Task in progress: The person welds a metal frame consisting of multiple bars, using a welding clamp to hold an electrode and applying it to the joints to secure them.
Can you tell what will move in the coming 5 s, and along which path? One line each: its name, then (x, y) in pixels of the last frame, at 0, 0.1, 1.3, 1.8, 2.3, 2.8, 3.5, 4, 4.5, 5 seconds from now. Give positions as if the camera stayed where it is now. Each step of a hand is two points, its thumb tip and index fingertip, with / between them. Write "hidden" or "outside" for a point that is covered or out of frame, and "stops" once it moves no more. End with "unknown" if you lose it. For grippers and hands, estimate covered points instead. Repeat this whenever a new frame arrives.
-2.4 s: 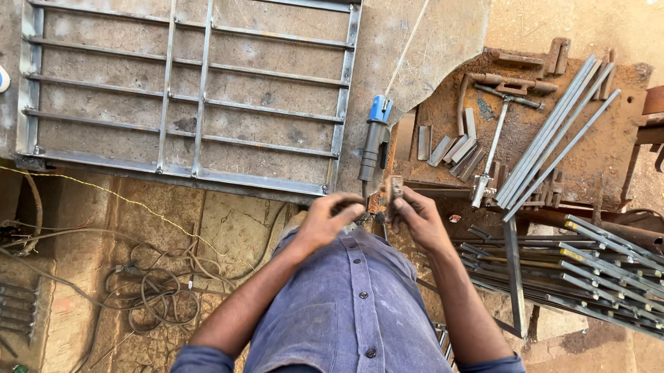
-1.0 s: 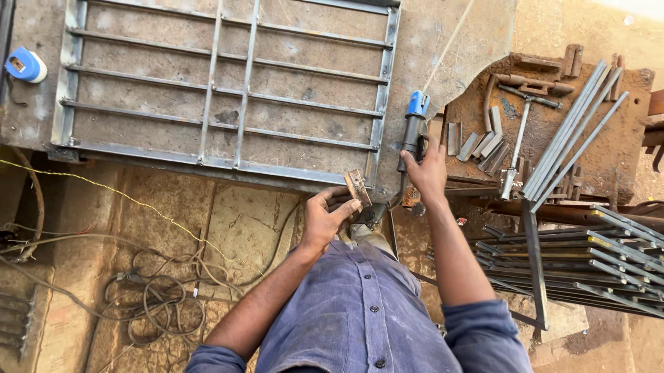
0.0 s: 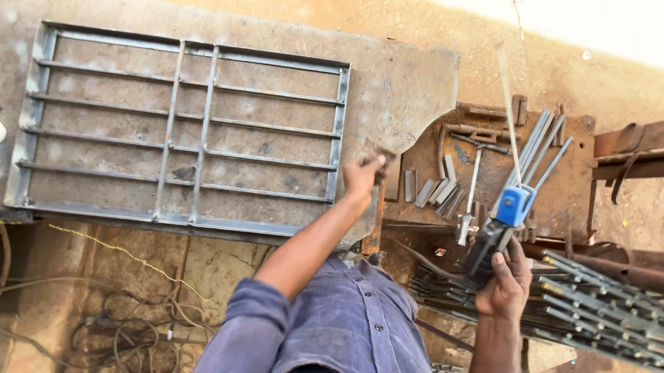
blue and black electrode holder with welding rod: (499, 230) (516, 223) (459, 161) (456, 161) (452, 164) (449, 166) (449, 175) stops
short rusty angle iron piece: (380, 150) (385, 127) (369, 99) (368, 99) (367, 100) (368, 100) (367, 97) (370, 99) stops
left hand: (383, 157)/(383, 163) (386, 135)/(388, 140) (365, 109)/(367, 114) (366, 109)/(368, 114) (363, 109)/(366, 114) (365, 109)/(366, 114) (363, 107)/(365, 112) (366, 106)/(368, 112) (363, 110)/(364, 116) (364, 112)/(364, 116)
right hand: (497, 255)/(505, 232) (518, 249)/(508, 223) (462, 184)/(462, 157) (465, 177)/(456, 156) (468, 173)/(448, 165) (456, 186)/(451, 160) (449, 214)/(462, 171) (443, 214)/(455, 171) stops

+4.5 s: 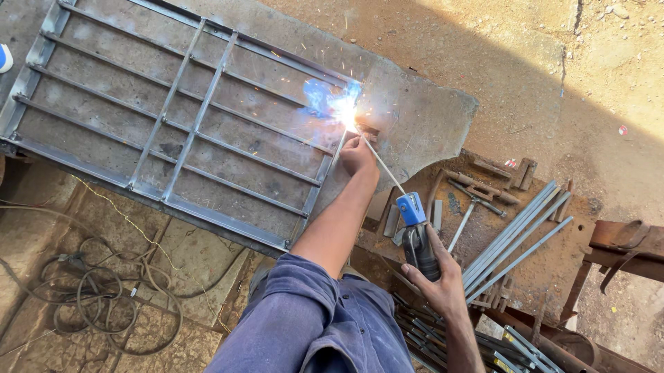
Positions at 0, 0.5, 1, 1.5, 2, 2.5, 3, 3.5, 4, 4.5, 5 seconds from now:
blue and black electrode holder with welding rod: (416, 231) (416, 230) (426, 229) (431, 230) (457, 248) (494, 318) (479, 361) (465, 346) (457, 346) outside outside
short grey angle iron piece: (391, 221) (391, 221) (391, 221) (391, 221) (391, 221) (391, 221) (391, 219) (372, 239) (374, 250) (378, 245) (383, 239)
left hand: (365, 134)/(366, 139) (365, 136)/(365, 140) (367, 132)/(367, 142) (378, 127)/(378, 144) (401, 159)/(393, 174) (380, 215)/(383, 209) (388, 228)/(379, 208) (368, 242)/(365, 239) (369, 247)/(366, 243) (405, 231)/(400, 218) (406, 235)/(409, 233)
right hand: (403, 268)/(431, 225) (404, 267)/(432, 224) (412, 266)/(440, 225) (416, 266)/(446, 228) (445, 275)/(469, 240) (502, 345)/(491, 314) outside/(479, 359) outside/(463, 346) outside/(455, 341) outside outside

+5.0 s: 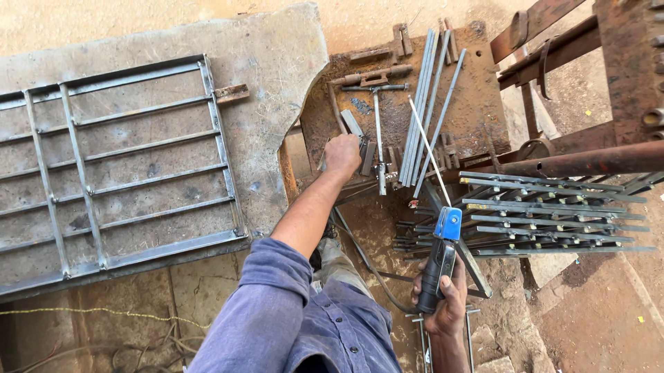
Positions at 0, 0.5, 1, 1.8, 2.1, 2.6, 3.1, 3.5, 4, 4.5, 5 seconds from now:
blue and black electrode holder with welding rod: (442, 254) (438, 251) (405, 231) (422, 193) (424, 187) (415, 187) (416, 191) (411, 184) (400, 182) (398, 172) (381, 167)
short grey angle iron piece: (323, 159) (322, 150) (267, 187) (269, 187) (271, 183) (264, 184) (264, 185) (266, 179) (264, 173) (263, 175) (263, 169)
left hand: (350, 152)/(352, 148) (324, 158)/(320, 151) (277, 184)/(273, 185) (278, 190)/(278, 198) (281, 182)/(284, 189) (276, 179)/(278, 187) (291, 184)/(288, 180) (294, 177)/(286, 168) (299, 176)/(292, 173) (295, 176)/(289, 170) (294, 171)/(289, 166)
right hand: (444, 278)/(446, 247) (443, 277)/(440, 243) (414, 260)/(406, 215) (436, 218)/(420, 182) (437, 211)/(421, 176) (428, 211)/(414, 172) (430, 221)/(417, 174) (429, 219)/(419, 167) (419, 216)/(406, 165) (422, 199)/(407, 153) (410, 196)/(383, 150)

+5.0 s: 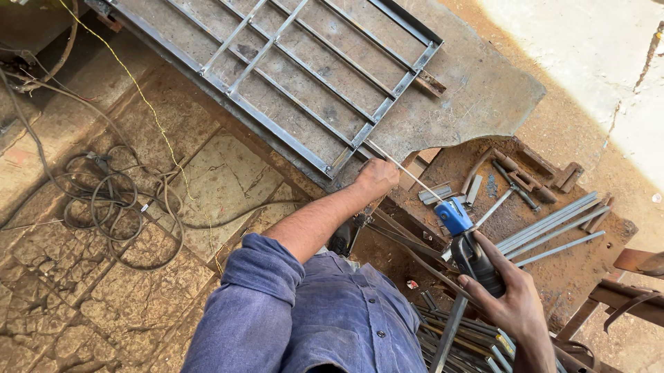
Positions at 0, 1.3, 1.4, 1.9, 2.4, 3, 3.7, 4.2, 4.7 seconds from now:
blue and black electrode holder with welding rod: (465, 241) (460, 237) (459, 236) (463, 233) (461, 235) (496, 243) (480, 273) (470, 285) (426, 272)
left hand: (383, 176)/(384, 169) (389, 177)/(390, 171) (389, 177)/(388, 174) (386, 178)/(385, 175) (382, 178)/(383, 173) (389, 224)/(387, 222) (371, 176)/(384, 160) (367, 169)/(374, 159) (297, 178)/(289, 148)
right hand: (463, 282)/(480, 233) (455, 274)/(472, 228) (455, 272)/(474, 229) (460, 272)/(477, 227) (457, 271)/(476, 229) (490, 283)/(513, 243) (473, 311)/(499, 273) (466, 322)/(492, 283) (418, 311)/(439, 267)

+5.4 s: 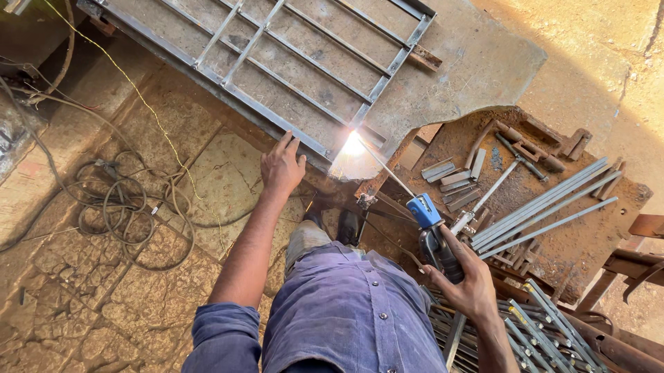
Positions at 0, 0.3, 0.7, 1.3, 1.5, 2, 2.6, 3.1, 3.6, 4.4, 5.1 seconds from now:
blue and black electrode holder with welding rod: (433, 234) (428, 235) (425, 237) (424, 238) (423, 238) (430, 237) (423, 234) (418, 234) (418, 234) (436, 225) (446, 211)
left hand: (303, 159)/(295, 139) (301, 153)/(292, 135) (297, 152)/(290, 135) (296, 149)/(291, 136) (297, 146)/(292, 138) (296, 144)/(276, 119) (299, 142)/(266, 115) stops
right hand: (426, 271)/(444, 227) (423, 272)/(439, 228) (416, 273)/(434, 230) (414, 271)/(433, 231) (413, 271)/(431, 230) (418, 272)/(441, 232) (415, 263)/(432, 226) (414, 261)/(430, 227) (413, 260)/(429, 226) (428, 260)/(449, 219) (447, 249)/(460, 206)

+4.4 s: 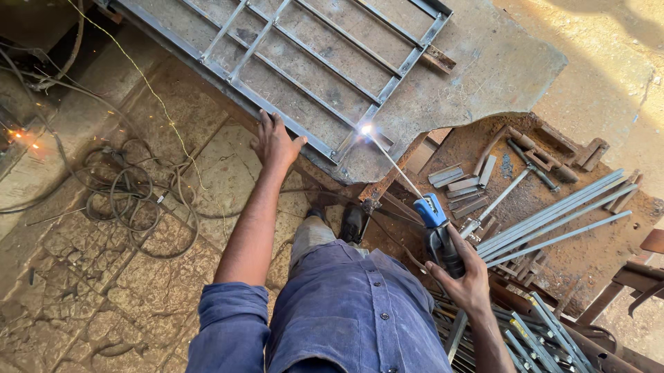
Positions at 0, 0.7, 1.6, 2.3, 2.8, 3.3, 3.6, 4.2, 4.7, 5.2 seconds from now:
blue and black electrode holder with welding rod: (439, 232) (450, 219) (446, 217) (475, 170) (467, 150) (484, 144) (483, 141) (468, 146) (470, 140) (517, 115)
left hand: (305, 141)/(273, 113) (306, 141)/(272, 113) (305, 141)/(273, 114) (301, 145)/(268, 118) (299, 148)/(268, 121) (300, 149)/(268, 121) (300, 150)/(268, 122) (300, 150)/(269, 123) (297, 149)/(274, 107) (320, 114)/(315, 76)
right hand: (429, 267)/(453, 226) (449, 257)/(465, 213) (444, 257)/(463, 212) (458, 200)/(495, 167) (450, 179)/(483, 147) (473, 172)/(498, 139) (472, 172)/(500, 139) (453, 177)/(486, 144) (454, 173)/(485, 140) (521, 142)/(534, 111)

